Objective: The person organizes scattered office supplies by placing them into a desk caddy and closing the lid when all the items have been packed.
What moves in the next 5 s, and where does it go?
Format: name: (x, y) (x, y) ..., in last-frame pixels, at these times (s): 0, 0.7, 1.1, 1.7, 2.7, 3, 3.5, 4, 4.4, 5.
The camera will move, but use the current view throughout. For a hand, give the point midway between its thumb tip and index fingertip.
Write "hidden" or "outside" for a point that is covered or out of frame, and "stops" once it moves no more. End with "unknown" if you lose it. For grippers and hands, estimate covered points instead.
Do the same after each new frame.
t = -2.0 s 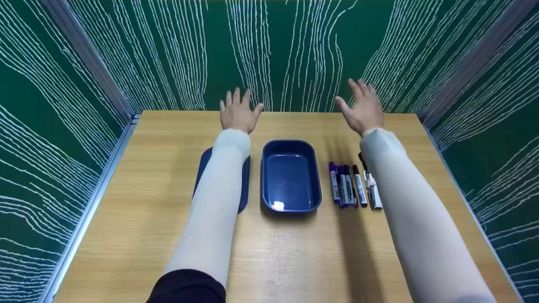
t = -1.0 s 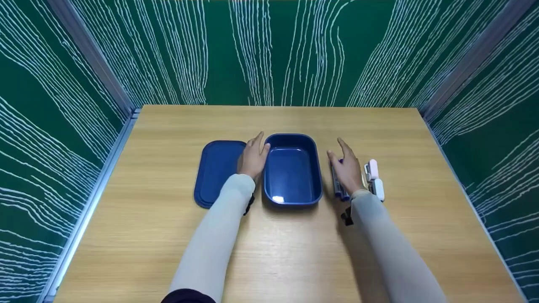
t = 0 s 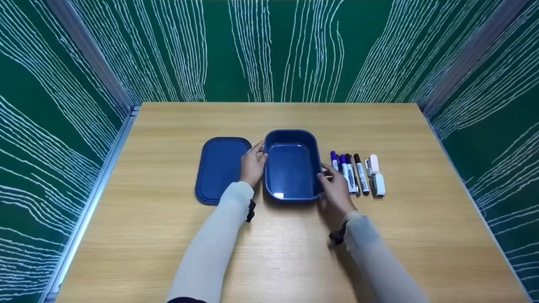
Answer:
left hand: (276, 145) (277, 155) (277, 159) stops
right hand: (331, 166) (332, 171) (332, 172) (332, 173) (332, 173) (334, 171) (347, 164) (345, 170) (345, 173) (346, 174)

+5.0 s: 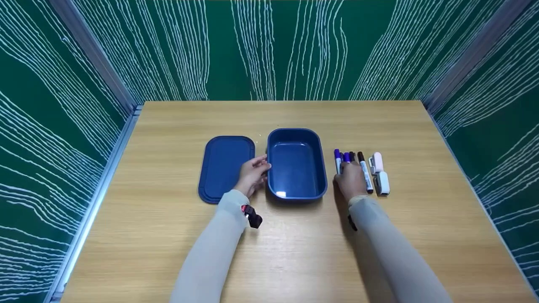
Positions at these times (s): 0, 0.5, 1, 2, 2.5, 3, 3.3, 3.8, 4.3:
blue-capped white marker: (339, 169) (339, 169) (340, 163) (321, 157) (315, 158) (308, 158) (302, 159) (288, 165) (280, 169)
right hand: (350, 172) (349, 172) (350, 164) (333, 157) (327, 158) (320, 158) (313, 160) (300, 163) (291, 168)

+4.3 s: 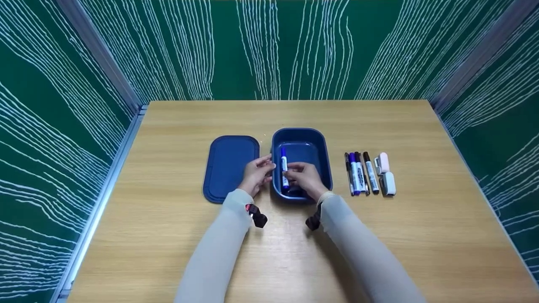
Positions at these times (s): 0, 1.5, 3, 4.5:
right hand: (296, 168) (290, 176) (354, 137) (358, 171)

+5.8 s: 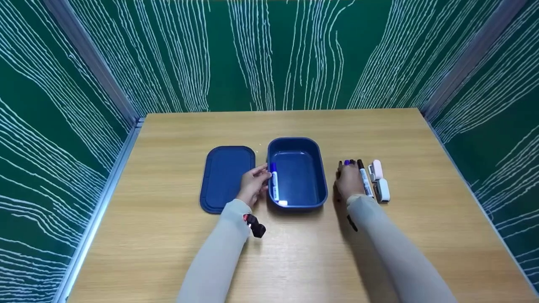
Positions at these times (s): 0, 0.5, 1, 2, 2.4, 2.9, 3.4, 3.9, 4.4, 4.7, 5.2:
thin black pen: (342, 181) (338, 181) (335, 181) (331, 180) (328, 171) (324, 169) (317, 169) (297, 173) (289, 177) (284, 181) (283, 183)
right hand: (350, 175) (347, 178) (346, 175) (343, 171) (338, 165) (334, 162) (327, 162) (308, 166) (300, 170) (295, 174) (293, 177)

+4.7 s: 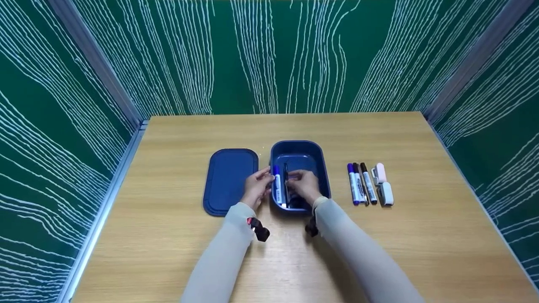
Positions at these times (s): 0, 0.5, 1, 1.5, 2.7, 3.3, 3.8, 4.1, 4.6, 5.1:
right hand: (298, 177) (296, 180) (295, 181) (294, 182) (362, 158) (361, 176) (363, 180) stops

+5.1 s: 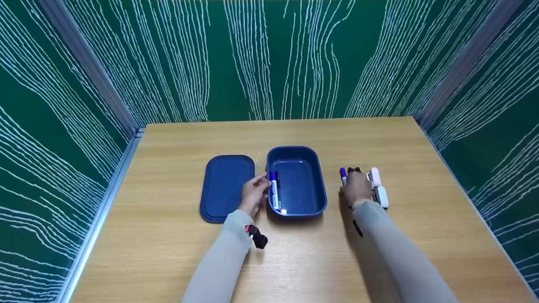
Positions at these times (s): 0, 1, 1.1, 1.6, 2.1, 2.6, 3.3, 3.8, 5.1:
blue-capped white marker: (345, 187) (328, 175) (327, 175) (318, 174) (304, 176) (296, 180) (289, 185) (284, 190) (282, 192)
right hand: (356, 185) (339, 169) (337, 169) (329, 168) (315, 171) (307, 175) (299, 179) (294, 184) (292, 186)

